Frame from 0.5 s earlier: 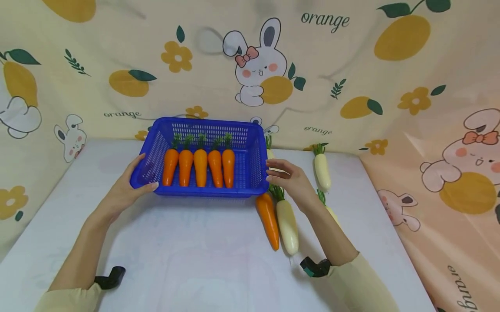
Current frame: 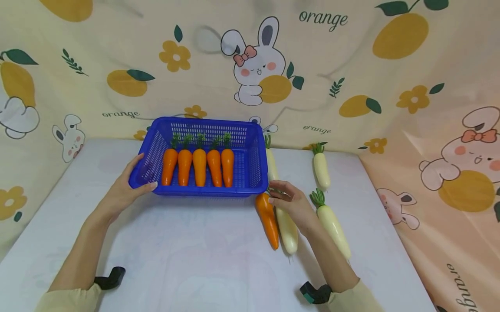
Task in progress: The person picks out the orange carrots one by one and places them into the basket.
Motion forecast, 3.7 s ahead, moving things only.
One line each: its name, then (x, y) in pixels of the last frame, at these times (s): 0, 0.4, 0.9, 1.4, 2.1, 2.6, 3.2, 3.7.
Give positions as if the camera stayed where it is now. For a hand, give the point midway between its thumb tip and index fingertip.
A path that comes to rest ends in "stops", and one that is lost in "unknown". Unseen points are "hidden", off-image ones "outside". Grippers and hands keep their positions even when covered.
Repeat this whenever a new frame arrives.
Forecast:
orange carrot: (268, 218) (268, 218) (270, 218) (274, 208) (267, 166) (247, 152) (238, 162) (238, 165)
right hand: (273, 191) (267, 201) (266, 204) (274, 192) (267, 150) (248, 137) (239, 149) (240, 151)

